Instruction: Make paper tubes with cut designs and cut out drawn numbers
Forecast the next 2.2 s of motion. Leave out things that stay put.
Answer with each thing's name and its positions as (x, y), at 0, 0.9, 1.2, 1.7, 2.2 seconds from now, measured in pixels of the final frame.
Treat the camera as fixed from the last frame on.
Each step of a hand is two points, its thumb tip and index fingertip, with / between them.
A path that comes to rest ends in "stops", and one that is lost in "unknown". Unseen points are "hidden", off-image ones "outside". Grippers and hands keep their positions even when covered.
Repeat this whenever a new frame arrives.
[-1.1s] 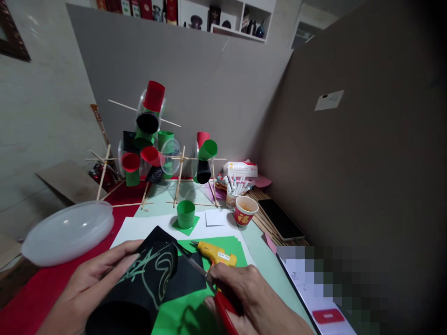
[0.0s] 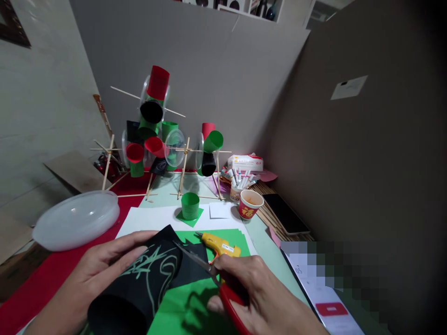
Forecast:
black paper tube with green drawings: (138, 283) (138, 289) (136, 295) (138, 297) (137, 308)
red-handled scissors: (219, 278) (220, 281) (219, 284) (220, 282) (220, 289)
left hand: (145, 244)/(152, 234) (156, 249)/(159, 240) (152, 246)/(163, 237) (155, 245)/(163, 241) (158, 250)/(163, 241)
right hand: (209, 304)/(215, 292) (206, 313)/(216, 292) (211, 298)/(223, 297) (206, 309)/(219, 291) (207, 312)/(221, 300)

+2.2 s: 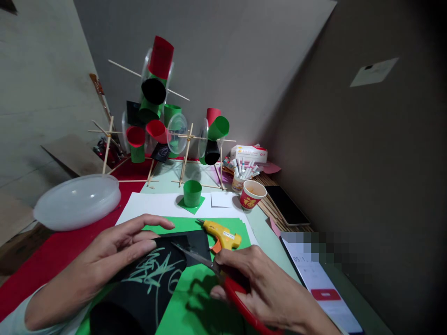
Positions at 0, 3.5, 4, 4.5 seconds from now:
black paper tube with green drawings: (141, 288) hidden hidden (146, 275)
red-handled scissors: (222, 274) hidden (210, 267) (223, 269)

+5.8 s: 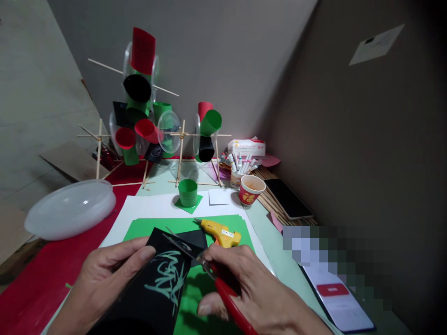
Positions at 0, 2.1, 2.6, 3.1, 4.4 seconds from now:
black paper tube with green drawings: (152, 290) (141, 280) (133, 281) (124, 283) (110, 291)
red-handled scissors: (212, 275) (205, 279) (205, 282) (216, 277) (222, 276)
left hand: (160, 246)/(155, 248) (150, 248)/(154, 248) unknown
right hand: (189, 316)/(199, 275) (203, 308)/(227, 292) (211, 300)/(208, 285) (199, 299)/(218, 292) (203, 334)/(211, 285)

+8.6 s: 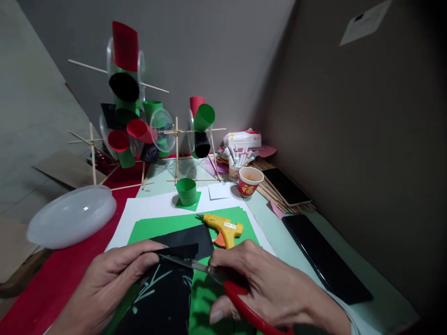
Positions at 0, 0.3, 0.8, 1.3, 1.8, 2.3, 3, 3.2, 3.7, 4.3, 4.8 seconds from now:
black paper tube with green drawings: (161, 294) (160, 294) (159, 295) (159, 282) (162, 291) (152, 299) (158, 296) (161, 289) (158, 288) (160, 285) (172, 285)
red-handled scissors: (222, 279) (223, 277) (224, 278) (219, 270) (223, 275) (223, 278) (217, 277) (221, 274) (219, 270) (223, 275) (222, 271)
left hand: (159, 255)/(160, 251) (157, 250)/(159, 249) (155, 247)/(156, 247) (145, 243)/(151, 237) (155, 251)/(156, 260) (163, 243)/(165, 256) (165, 246)/(166, 264) (159, 249)/(164, 245) (152, 250)/(152, 254) (151, 246)/(149, 253) (163, 253)/(158, 259)
right hand: (201, 332)/(222, 288) (202, 320)/(226, 288) (206, 303)/(232, 288) (203, 305)/(225, 286) (202, 310)/(224, 289) (209, 298)/(240, 287) (202, 310)/(227, 291) (204, 307)/(229, 287) (202, 311)/(223, 289) outside/(217, 283) (201, 326)/(212, 275)

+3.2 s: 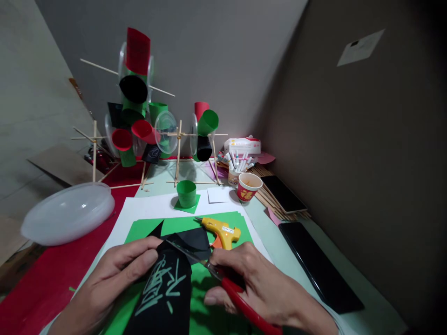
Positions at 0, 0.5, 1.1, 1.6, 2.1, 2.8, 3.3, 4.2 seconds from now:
black paper tube with green drawings: (162, 288) (158, 288) (159, 285) (172, 285) (169, 287) (156, 293) (155, 293) (165, 296)
left hand: (163, 248)/(166, 245) (154, 249)/(152, 253) (152, 245)/(149, 252) (164, 252)/(158, 259) (163, 252)/(159, 252) (156, 253)/(152, 257) (156, 252)/(152, 251) (162, 259)/(163, 256)
right hand: (202, 308)/(228, 289) (201, 313)/(221, 291) outside/(215, 286) (199, 327)/(210, 278) (200, 308)/(218, 285) (203, 309)/(218, 291) outside/(225, 287) (199, 325)/(228, 292)

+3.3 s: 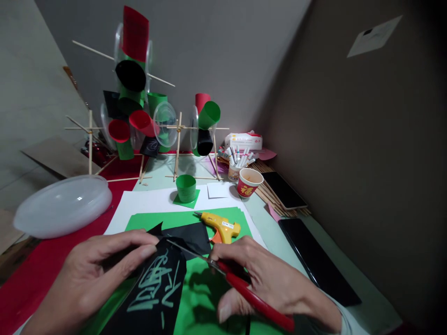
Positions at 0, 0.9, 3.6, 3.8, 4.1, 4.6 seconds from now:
black paper tube with green drawings: (154, 288) (164, 291) hidden (161, 269) (158, 267) (147, 274)
left hand: (154, 246)/(151, 246) (161, 254)/(162, 251) unknown
right hand: (203, 334)/(226, 282) (199, 321)/(229, 287) (202, 321)/(234, 283) (202, 312)/(234, 282) (201, 312)/(231, 284) (200, 306)/(232, 288)

